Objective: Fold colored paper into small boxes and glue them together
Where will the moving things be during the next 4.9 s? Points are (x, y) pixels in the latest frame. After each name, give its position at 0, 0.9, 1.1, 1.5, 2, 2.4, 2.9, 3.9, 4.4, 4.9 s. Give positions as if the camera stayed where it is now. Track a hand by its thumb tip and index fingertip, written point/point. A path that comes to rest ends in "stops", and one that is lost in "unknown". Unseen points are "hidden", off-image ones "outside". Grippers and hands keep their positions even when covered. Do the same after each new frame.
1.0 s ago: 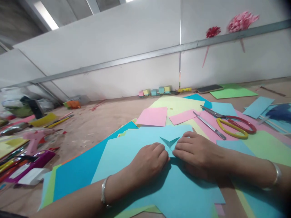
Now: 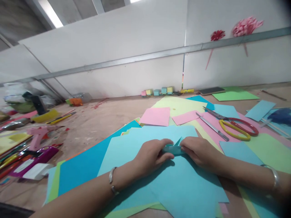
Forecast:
small folded light blue paper: (174, 148) (175, 146) (172, 142) (177, 132) (175, 134) (175, 140) (174, 142) (173, 143) (175, 145) (179, 136)
left hand: (175, 155)/(171, 145) (170, 146)/(166, 146) (168, 144)/(167, 141) (169, 143)/(159, 139) (169, 141)/(159, 145) (173, 142)/(167, 148) (173, 143)/(173, 146) (169, 142)/(167, 138) (179, 149)/(178, 149) (180, 138)/(183, 142)
right hand: (183, 146)/(183, 152) (181, 143)/(182, 136) (180, 142)/(179, 139) (184, 134)/(187, 144) (182, 137)/(191, 147) (179, 141)/(186, 150) (178, 142)/(187, 152) (189, 146)/(179, 153) (180, 148)/(179, 153) (192, 135)/(185, 126)

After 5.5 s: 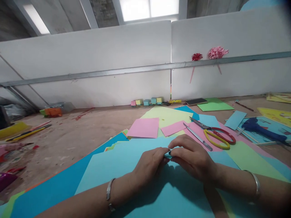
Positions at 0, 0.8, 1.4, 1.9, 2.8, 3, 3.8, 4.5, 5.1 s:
small folded light blue paper: (168, 155) (171, 155) (170, 157) (169, 157) (169, 156) (168, 153) (170, 156) (170, 160) (172, 166)
left hand: (168, 158)/(171, 158) (173, 161)/(174, 167) (172, 160)/(171, 158) (169, 155)/(170, 154) (169, 158)/(172, 154) (168, 156)/(172, 151) (170, 157)/(166, 158) (170, 158)/(165, 161) (171, 158)/(167, 163)
right hand: (174, 154)/(172, 159) (176, 154)/(177, 161) (176, 160)/(179, 164) (173, 158)/(174, 161) (173, 165)/(172, 161) (176, 152)/(173, 157) (173, 156)/(169, 151) (174, 155)/(175, 159) (176, 154)/(177, 160)

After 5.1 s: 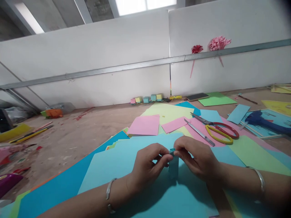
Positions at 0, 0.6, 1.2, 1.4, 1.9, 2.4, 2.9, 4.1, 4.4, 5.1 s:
small folded light blue paper: (173, 163) (175, 171) (176, 175) (184, 174) (187, 176) (186, 175) (181, 176) (162, 141) (168, 146) (169, 148)
left hand: (172, 155)/(168, 160) (168, 153)/(167, 162) (167, 149)/(165, 161) (170, 152)/(170, 163) (173, 159)/(171, 168) (173, 156)/(166, 165) (172, 156)/(165, 164) (165, 142)/(170, 138) (163, 151)/(172, 142) (167, 153)/(175, 142)
right hand: (176, 151)/(178, 157) (175, 154)/(178, 161) (173, 149)/(175, 158) (173, 148)/(175, 158) (175, 149)/(181, 161) (172, 151)/(178, 159) (172, 158)/(173, 161) (172, 152)/(168, 151) (179, 145)/(172, 146) (172, 151)/(170, 149)

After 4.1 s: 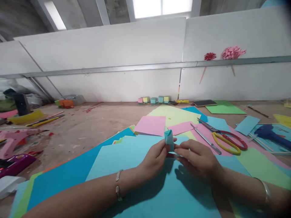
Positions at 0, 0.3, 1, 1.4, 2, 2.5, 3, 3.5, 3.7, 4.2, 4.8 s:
small folded light blue paper: (170, 142) (175, 148) (177, 149) (177, 149) (179, 149) (179, 154) (176, 157) (174, 157) (172, 158) (173, 157) (181, 155)
left hand: (173, 144)/(177, 140) (169, 152)/(179, 144) (174, 154)/(182, 145) (177, 154)/(182, 150) (179, 153)/(183, 155) (176, 153)/(178, 160) (168, 155)/(171, 155) (166, 156)/(166, 165) (166, 157)/(165, 167) (168, 160)/(172, 163) (171, 163)/(174, 163)
right hand: (180, 154)/(176, 152) (188, 148)/(182, 148) (181, 153)/(178, 151) (183, 149)/(182, 154) (182, 146)/(185, 147) (182, 148)/(182, 151) (183, 149)/(184, 152) (178, 150)/(180, 156) (176, 157)/(178, 160) (180, 171)/(179, 170) (199, 168)/(197, 175)

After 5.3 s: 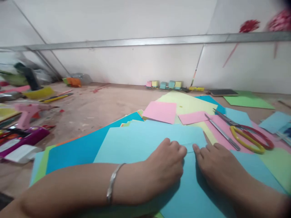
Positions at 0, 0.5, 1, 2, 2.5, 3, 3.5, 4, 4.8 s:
small folded light blue paper: (190, 148) (186, 148) (198, 147) (191, 140) (194, 139) (189, 148) (189, 147) (189, 148) (192, 147)
left hand: (178, 165)/(173, 168) (187, 189)/(182, 152) (185, 150)/(191, 147) (185, 146)/(189, 133) (196, 150)/(198, 140) (192, 140)/(195, 146) (187, 146)/(183, 145) (192, 141)/(182, 140) (191, 142)/(185, 142)
right hand: (207, 155)/(195, 147) (202, 159)/(187, 142) (205, 149)/(206, 152) (200, 139)/(198, 143) (203, 139)/(198, 144) (201, 138)/(199, 144) (190, 145)/(190, 130) (197, 140)/(190, 133) (193, 144)/(192, 142)

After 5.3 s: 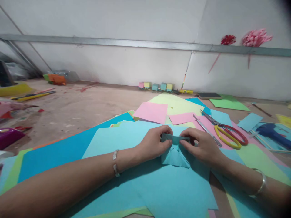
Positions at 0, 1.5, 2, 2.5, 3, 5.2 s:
small folded light blue paper: (176, 150) (175, 151) (178, 152) (179, 148) (179, 149) (173, 139)
left hand: (168, 142)/(171, 140) (164, 146)/(166, 150) (169, 147)/(171, 143) (168, 145)/(169, 145) (168, 143)/(172, 150) (183, 140)/(180, 145)
right hand: (182, 140)/(181, 141) (184, 144)/(181, 146) (184, 145)/(180, 141) (188, 142)/(189, 144) (187, 142)/(188, 150) unknown

